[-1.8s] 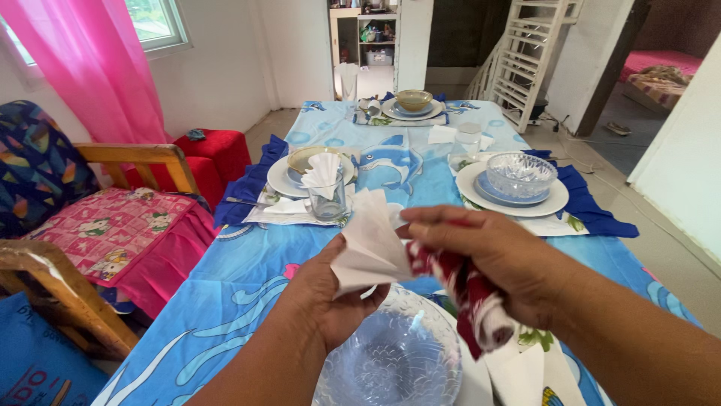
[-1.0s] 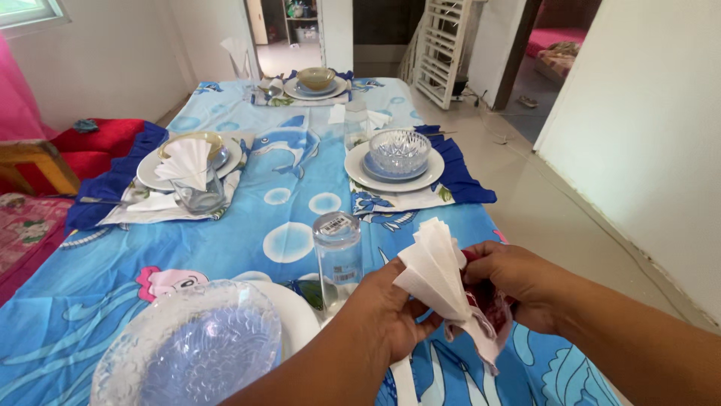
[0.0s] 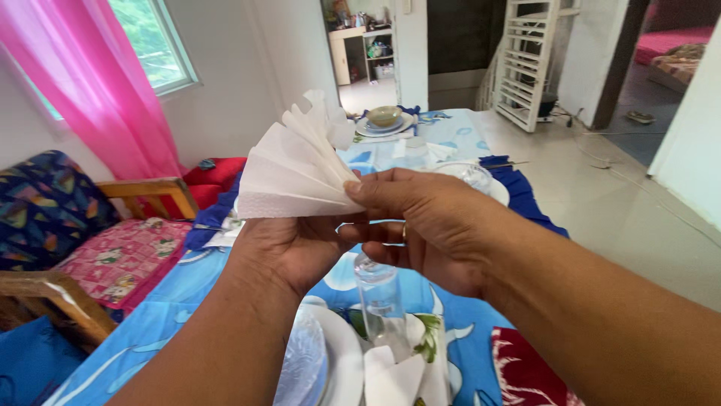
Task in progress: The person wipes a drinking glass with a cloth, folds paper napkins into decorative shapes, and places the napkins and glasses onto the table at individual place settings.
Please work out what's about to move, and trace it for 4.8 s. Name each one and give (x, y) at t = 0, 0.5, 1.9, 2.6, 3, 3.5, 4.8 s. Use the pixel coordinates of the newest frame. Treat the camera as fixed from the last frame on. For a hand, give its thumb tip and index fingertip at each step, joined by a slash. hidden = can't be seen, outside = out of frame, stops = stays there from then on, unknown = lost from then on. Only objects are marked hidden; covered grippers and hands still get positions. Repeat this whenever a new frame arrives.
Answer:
white fan-folded paper napkin: (300, 167) (224, 200) (278, 246) (276, 254) (274, 247) (272, 247) (269, 241)
left hand: (302, 154)/(327, 156) (255, 244)/(269, 240) (263, 254)/(274, 268) (256, 256)/(264, 271) (264, 256)/(269, 270) (265, 255)/(268, 268) (255, 248)/(259, 258)
right hand: (350, 183)/(349, 195) (258, 206)/(269, 215) (291, 248)/(309, 230) (299, 239)/(301, 241) (290, 233)/(302, 231) (287, 251)/(297, 234) (294, 241)/(297, 232)

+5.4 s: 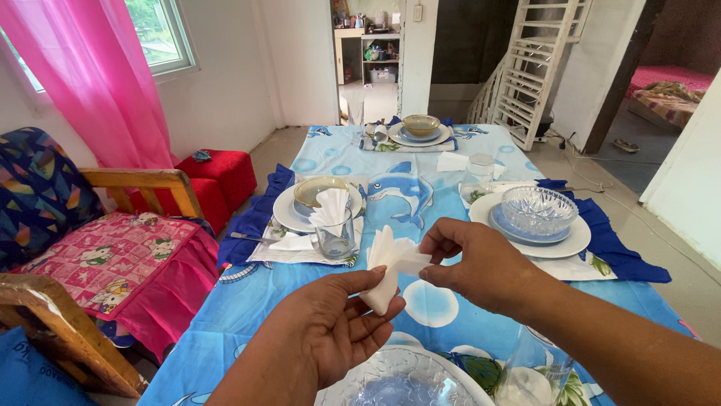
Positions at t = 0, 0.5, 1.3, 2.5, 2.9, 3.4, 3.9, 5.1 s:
white fan-folded paper napkin: (390, 264) (391, 263) (392, 263) (386, 262) (394, 269) (387, 279) (393, 293) (371, 286)
left hand: (378, 271)/(381, 289) (382, 271)/(385, 283) (395, 273)/(390, 284) (378, 268)/(375, 276) (368, 273)/(374, 281) (368, 281)/(366, 287) (370, 289)/(368, 289) (373, 307)/(358, 306)
right hand: (418, 278)/(428, 261) (422, 274)/(424, 261) (412, 282)/(414, 264) (429, 287)/(424, 277) (449, 264)/(423, 240) (412, 292)/(400, 268) (405, 280)/(391, 263) (393, 302)/(399, 301)

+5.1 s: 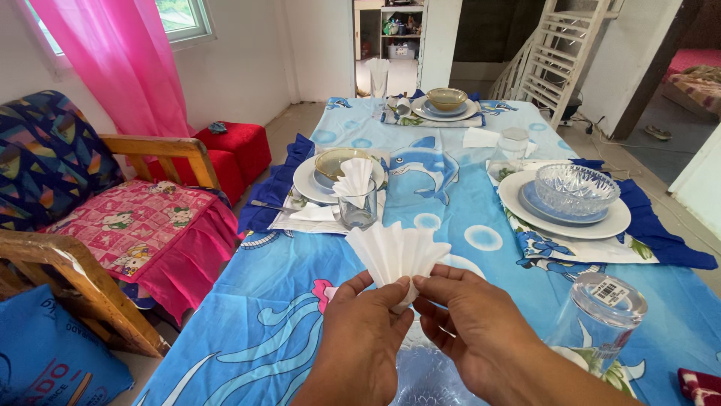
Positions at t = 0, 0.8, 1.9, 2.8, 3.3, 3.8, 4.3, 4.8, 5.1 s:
white fan-folded paper napkin: (397, 257) (420, 286) (424, 270) (420, 291) (428, 298) (429, 302) (432, 307) (425, 326) (427, 322)
left hand: (399, 278)/(382, 278) (414, 299)/(414, 298) (418, 292)/(415, 291) (403, 305)/(403, 305) (402, 310)/(404, 319) (423, 308)/(412, 325) (421, 313)/(421, 327) (405, 306)/(409, 325) (400, 308)/(397, 324)
right hand: (420, 273)/(424, 274) (442, 307)/(444, 305) (453, 277)/(448, 276) (448, 285)/(440, 291) (457, 289)/(446, 305) (458, 290)/(448, 307) (465, 298)/(451, 316) (474, 304)/(473, 329) (484, 309)/(484, 326)

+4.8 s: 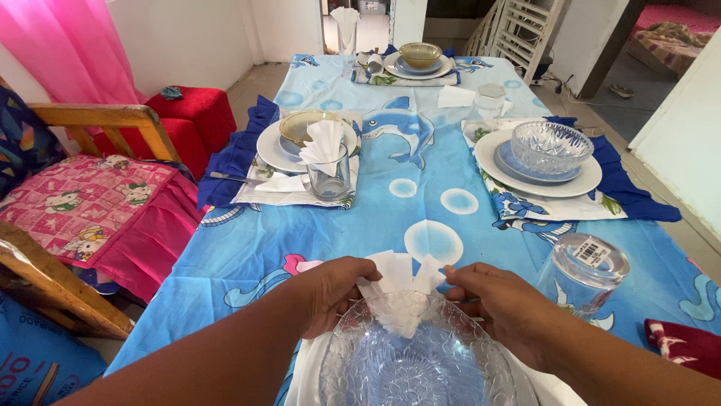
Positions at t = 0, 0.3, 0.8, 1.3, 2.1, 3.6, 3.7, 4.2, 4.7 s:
white fan-folded paper napkin: (399, 291) (401, 287) (400, 286) (400, 289) (435, 228) (488, 231) (502, 217) (531, 264) (481, 278)
left hand: (379, 272)/(383, 291) (374, 275)/(371, 291) (374, 292)/(378, 297) (374, 288)/(368, 299) (431, 246)/(400, 202) (484, 196)/(472, 194) (500, 181)/(482, 169) (546, 241)/(532, 200) (473, 244)/(463, 207)
right hand: (448, 266)/(447, 290) (458, 271)/(458, 287) (436, 259)/(425, 283) (439, 270)/(432, 313) (457, 247)/(450, 228) (556, 286)/(549, 263) (574, 252)/(570, 239) (543, 320)/(541, 314) (496, 315)/(480, 317)

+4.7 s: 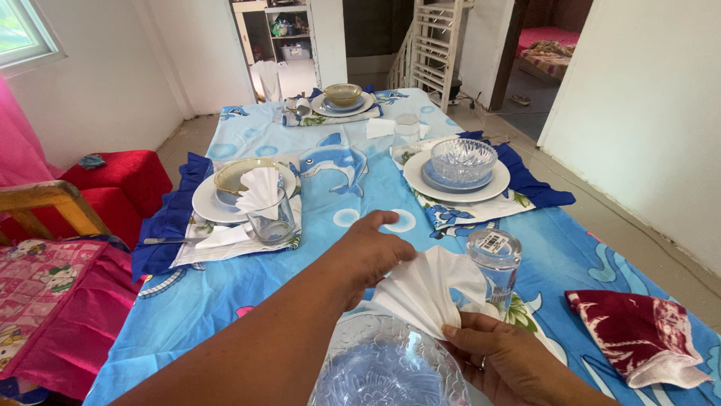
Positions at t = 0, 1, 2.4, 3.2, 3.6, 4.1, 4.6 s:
white fan-folded paper napkin: (430, 289) (388, 296) (380, 354) (390, 350) (419, 347) (415, 345) (416, 359)
left hand: (414, 260)/(402, 226) (347, 294)/(346, 302) (344, 357)/(342, 327) (356, 356)/(343, 298) (400, 389)/(394, 378) (394, 388)/(398, 368) (379, 387)/(391, 361)
right hand: (450, 321)/(439, 326) (394, 341)/(391, 343) (412, 348)/(441, 349) (429, 346)/(446, 345) (443, 346)/(457, 342) (449, 395)/(447, 368) (456, 405)/(443, 372)

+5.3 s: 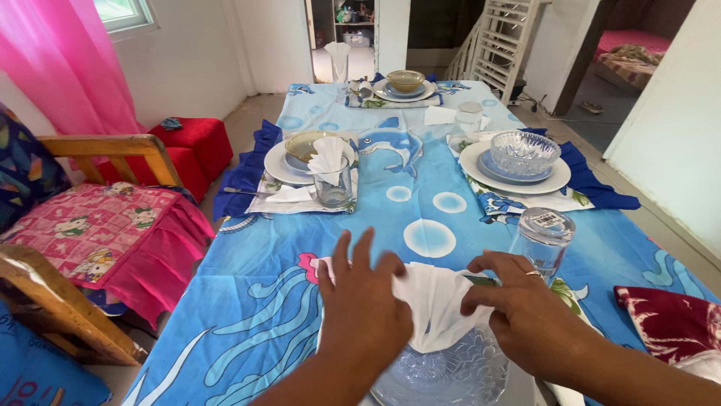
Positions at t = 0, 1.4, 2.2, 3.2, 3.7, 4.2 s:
left hand: (397, 309)/(407, 277) (401, 309)/(413, 300) (341, 307)/(333, 284) (297, 298)/(323, 314) (320, 293)/(349, 321) (287, 307)/(316, 342)
right hand: (498, 316)/(472, 316) (493, 315)/(467, 316) (494, 307)/(482, 274) (566, 310)/(524, 322) (546, 319)/(495, 332) (564, 334)/(531, 343)

